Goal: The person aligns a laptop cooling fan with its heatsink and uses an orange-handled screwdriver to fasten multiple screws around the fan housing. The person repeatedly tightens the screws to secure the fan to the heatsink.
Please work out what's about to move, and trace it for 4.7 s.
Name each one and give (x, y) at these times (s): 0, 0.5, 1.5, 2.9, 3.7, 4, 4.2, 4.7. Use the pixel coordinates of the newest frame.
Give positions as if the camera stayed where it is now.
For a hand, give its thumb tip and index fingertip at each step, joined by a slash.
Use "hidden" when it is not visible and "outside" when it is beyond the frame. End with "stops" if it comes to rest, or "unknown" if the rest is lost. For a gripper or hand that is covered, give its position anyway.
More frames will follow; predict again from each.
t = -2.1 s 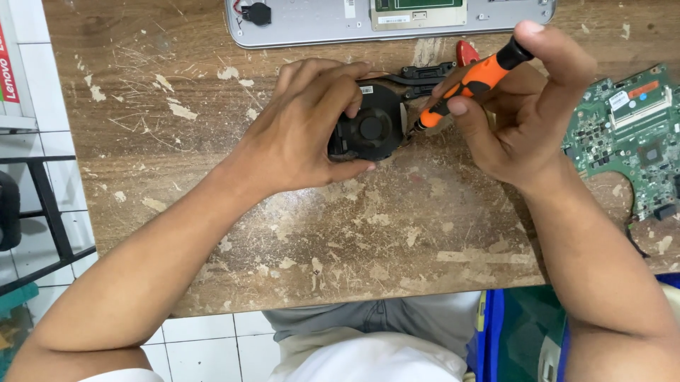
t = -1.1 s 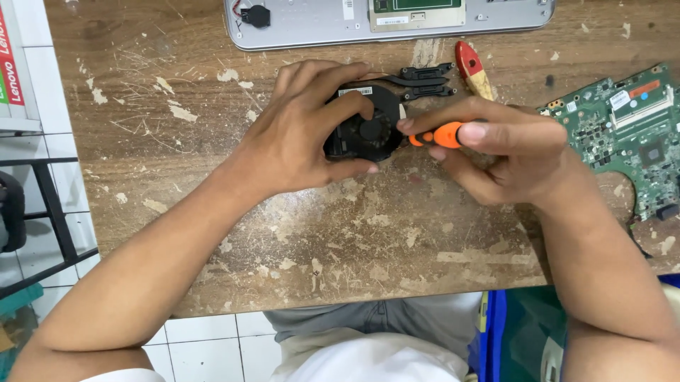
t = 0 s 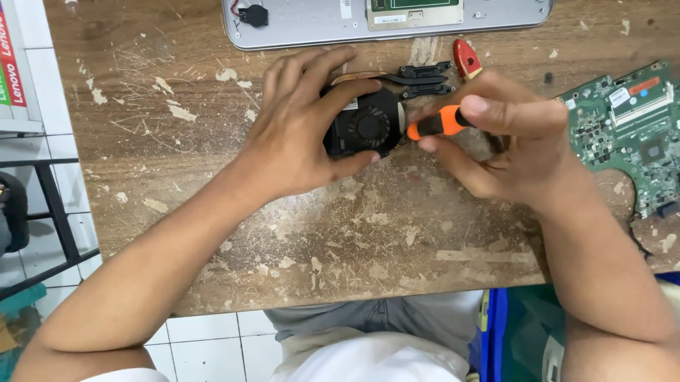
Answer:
left hand: (375, 159)/(371, 84) (375, 159)/(372, 87) (375, 159)/(376, 119) (375, 160)/(362, 109) (374, 159)/(366, 112) (375, 160)/(367, 113) (373, 160)/(366, 115) (372, 161)/(373, 116)
right hand: (429, 143)/(470, 101) (433, 140)/(479, 108) (418, 144)/(472, 83) (417, 148)/(446, 98) (428, 147)/(457, 90) (425, 144)/(461, 103) (420, 146)/(420, 111) (426, 145)/(465, 90)

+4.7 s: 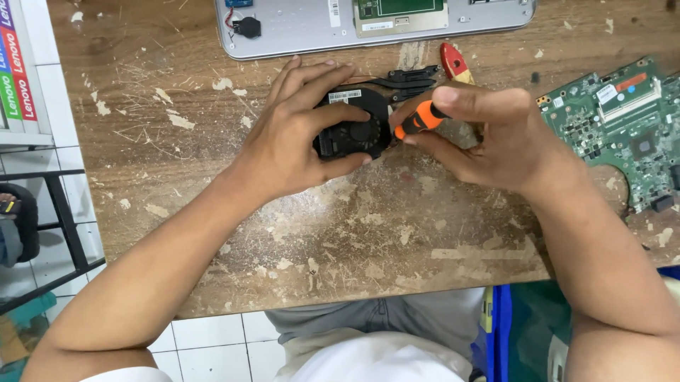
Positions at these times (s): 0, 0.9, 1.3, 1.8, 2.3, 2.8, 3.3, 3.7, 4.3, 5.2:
orange and black screwdriver: (421, 119) (428, 106) (423, 109) (413, 117) (411, 121) (416, 116) (410, 124) (411, 125) (414, 121) (465, 70)
left hand: (365, 162)/(364, 119) (366, 163)/(365, 123) (367, 163)/(367, 124) (368, 162)/(368, 124) (366, 165)/(343, 127) (367, 166)/(348, 83) (367, 165)/(362, 107) (368, 164)/(363, 110) (369, 165)/(366, 101) (371, 171)/(374, 102)
right hand: (415, 144)/(441, 90) (416, 137)/(455, 75) (417, 135)/(446, 78) (408, 140)/(420, 94) (410, 140)/(406, 96) (411, 139)/(428, 89) (410, 145)/(410, 105) (416, 143)/(409, 102) (411, 142)/(398, 107) (439, 92)/(510, 49)

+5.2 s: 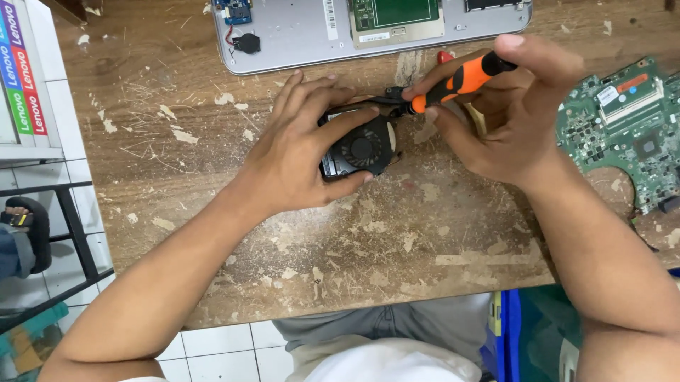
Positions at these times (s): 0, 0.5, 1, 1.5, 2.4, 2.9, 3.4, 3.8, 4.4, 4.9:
orange and black screwdriver: (459, 82) (439, 89) (436, 88) (432, 88) (412, 92) (408, 100) (419, 97) (451, 88) (379, 149) (356, 182)
left hand: (372, 180)/(372, 111) (375, 184)/(372, 118) (376, 182)/(373, 116) (372, 180)/(374, 114) (370, 179)/(375, 113) (372, 179)/(374, 114) (370, 177)/(373, 115) (354, 187)/(369, 111) (346, 187)/(368, 112) (348, 188)/(369, 113)
right hand: (435, 103)/(501, 63) (415, 114)/(471, 63) (414, 113)/(467, 66) (414, 114)/(465, 66) (412, 112)/(421, 64) (404, 119)/(412, 75) (409, 117)/(443, 75) (423, 105)/(491, 83) (368, 179)/(405, 130) (360, 191)/(349, 184)

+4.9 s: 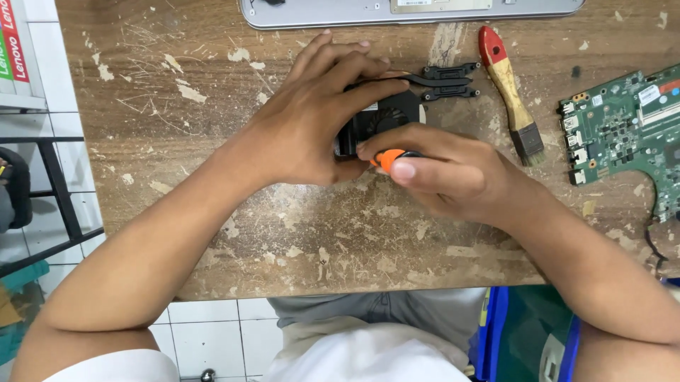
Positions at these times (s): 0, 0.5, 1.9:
orange and black screwdriver: (391, 161) (472, 95) (462, 130)
left hand: (368, 168)/(404, 87) (371, 164)/(404, 101) (374, 162)/(381, 116)
right hand: (388, 172)/(391, 162) (420, 136)/(548, 59) (465, 133)/(462, 110)

